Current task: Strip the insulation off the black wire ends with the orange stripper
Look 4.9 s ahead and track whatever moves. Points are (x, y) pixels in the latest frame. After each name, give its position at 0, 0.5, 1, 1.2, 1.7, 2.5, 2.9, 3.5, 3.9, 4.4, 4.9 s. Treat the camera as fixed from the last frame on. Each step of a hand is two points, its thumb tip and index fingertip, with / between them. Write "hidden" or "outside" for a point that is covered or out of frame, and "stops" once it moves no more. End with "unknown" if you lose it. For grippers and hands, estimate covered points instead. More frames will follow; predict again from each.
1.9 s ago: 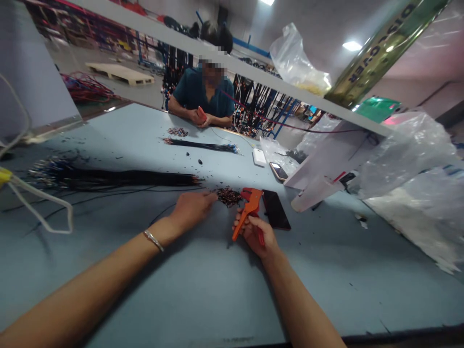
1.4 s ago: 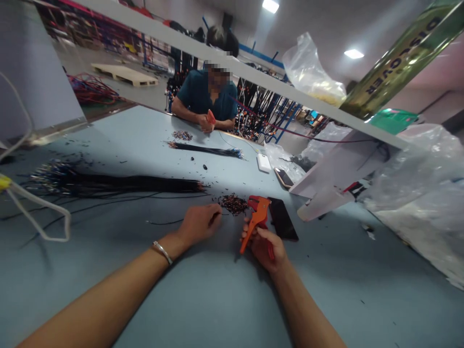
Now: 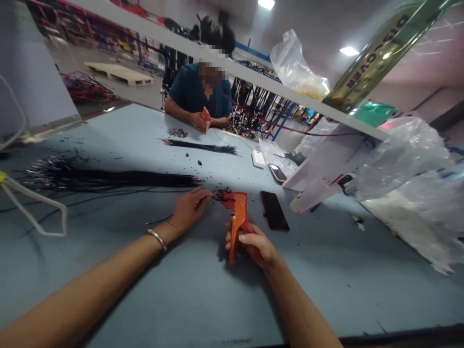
left hand: (209, 197)/(213, 198) (214, 199)/(218, 202) (217, 201)/(220, 204) (216, 202)/(219, 204) (216, 201)/(218, 204) (218, 203)/(219, 206) (219, 204)/(221, 207) (221, 204)/(221, 207) (221, 206)/(222, 206) (221, 206)/(220, 209) (220, 205)/(218, 211)

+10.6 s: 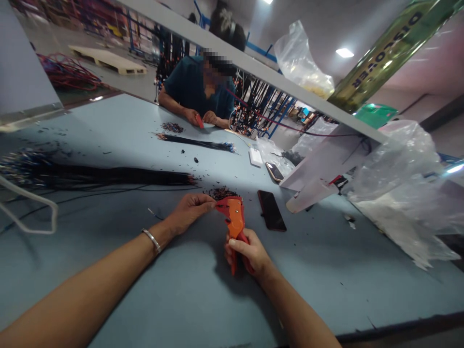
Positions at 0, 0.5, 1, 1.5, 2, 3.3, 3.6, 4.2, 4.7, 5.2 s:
orange wire stripper: (236, 225) (236, 224) (247, 218) (242, 219) (243, 220) (227, 213) (225, 212) (227, 211) (227, 210) (228, 207)
left hand: (219, 205)/(216, 209) (219, 204)/(216, 209) (216, 200)/(212, 207) (216, 199)/(213, 206) (218, 200)/(214, 207) (226, 213)/(227, 213) (226, 213)/(226, 213) (227, 210)/(229, 211) (226, 207)/(228, 211) (218, 204)/(219, 208)
right hand: (230, 241)/(230, 244) (228, 238)/(232, 243) (240, 229)/(242, 232) (239, 235)/(232, 230) (240, 234)/(239, 222) (232, 228)/(232, 211) (232, 227)/(231, 210) (233, 225)/(232, 216) (233, 223)/(233, 219) (235, 220)/(236, 206)

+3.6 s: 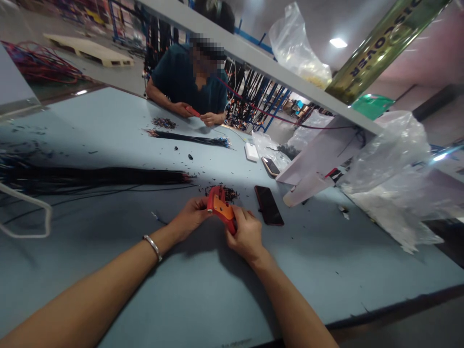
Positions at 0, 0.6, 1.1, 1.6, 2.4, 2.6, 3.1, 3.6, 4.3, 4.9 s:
orange wire stripper: (223, 210) (224, 208) (224, 207) (225, 204) (247, 201) (243, 209) (235, 218) stops
left hand: (223, 211)/(224, 212) (224, 208)/(226, 209) (223, 205)/(225, 209) (215, 202)/(216, 206) (210, 199)/(212, 203) (208, 198)/(209, 204) (211, 197)/(211, 203) (214, 201)/(215, 208) stops
right hand: (230, 225)/(229, 208) (231, 223)/(230, 214) (230, 220)/(231, 216) (232, 217)/(233, 204) (250, 211)/(237, 207) (247, 220)/(233, 214) (240, 231)/(225, 226) (241, 235)/(224, 229) (241, 238)/(227, 230) (240, 240)/(227, 232)

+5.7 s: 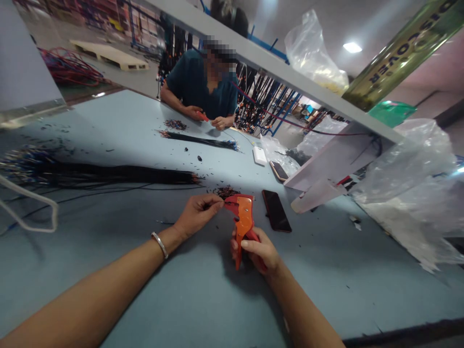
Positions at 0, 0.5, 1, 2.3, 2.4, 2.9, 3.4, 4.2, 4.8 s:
orange wire stripper: (244, 223) (243, 225) (241, 224) (258, 218) (250, 237) (243, 225) (245, 223) (246, 216) (230, 213)
single black wire: (207, 205) (206, 205) (205, 204) (202, 197) (199, 195) (199, 196) (203, 198) (208, 206) (206, 209)
left hand: (224, 203)/(222, 211) (223, 203)/(222, 208) (222, 203)/(221, 207) (217, 196)/(213, 199) (214, 194)/(211, 196) (215, 195)/(212, 198) (218, 197)/(215, 200) (225, 205)/(221, 210) (230, 213)/(232, 209)
right hand: (242, 243)/(234, 236) (239, 244)/(234, 238) (235, 242)/(234, 240) (254, 242)/(246, 226) (256, 256)/(246, 236) (257, 244)/(252, 227) (254, 243)/(248, 223) (239, 240)/(236, 230) (236, 232)/(236, 211)

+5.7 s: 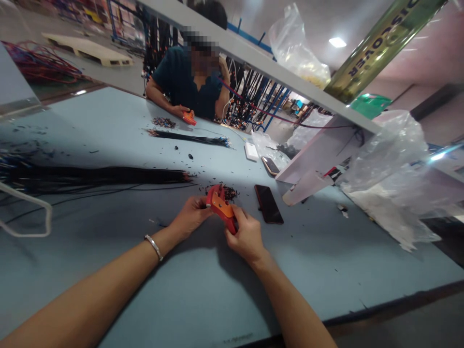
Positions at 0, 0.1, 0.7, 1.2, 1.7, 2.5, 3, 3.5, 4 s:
orange wire stripper: (222, 208) (221, 208) (223, 210) (224, 208) (240, 207) stops
left hand: (223, 209)/(224, 207) (222, 207)/(224, 207) (224, 208)/(224, 208) (222, 204)/(222, 206) (214, 200)/(214, 204) (219, 204)/(218, 209) stops
right hand: (229, 226)/(228, 207) (229, 226)/(227, 207) (231, 226)/(227, 212) (231, 223)/(228, 215) (246, 214)/(232, 210) (239, 233)/(232, 212) (235, 239)/(227, 218) (231, 241)/(226, 219) (231, 238)/(226, 217)

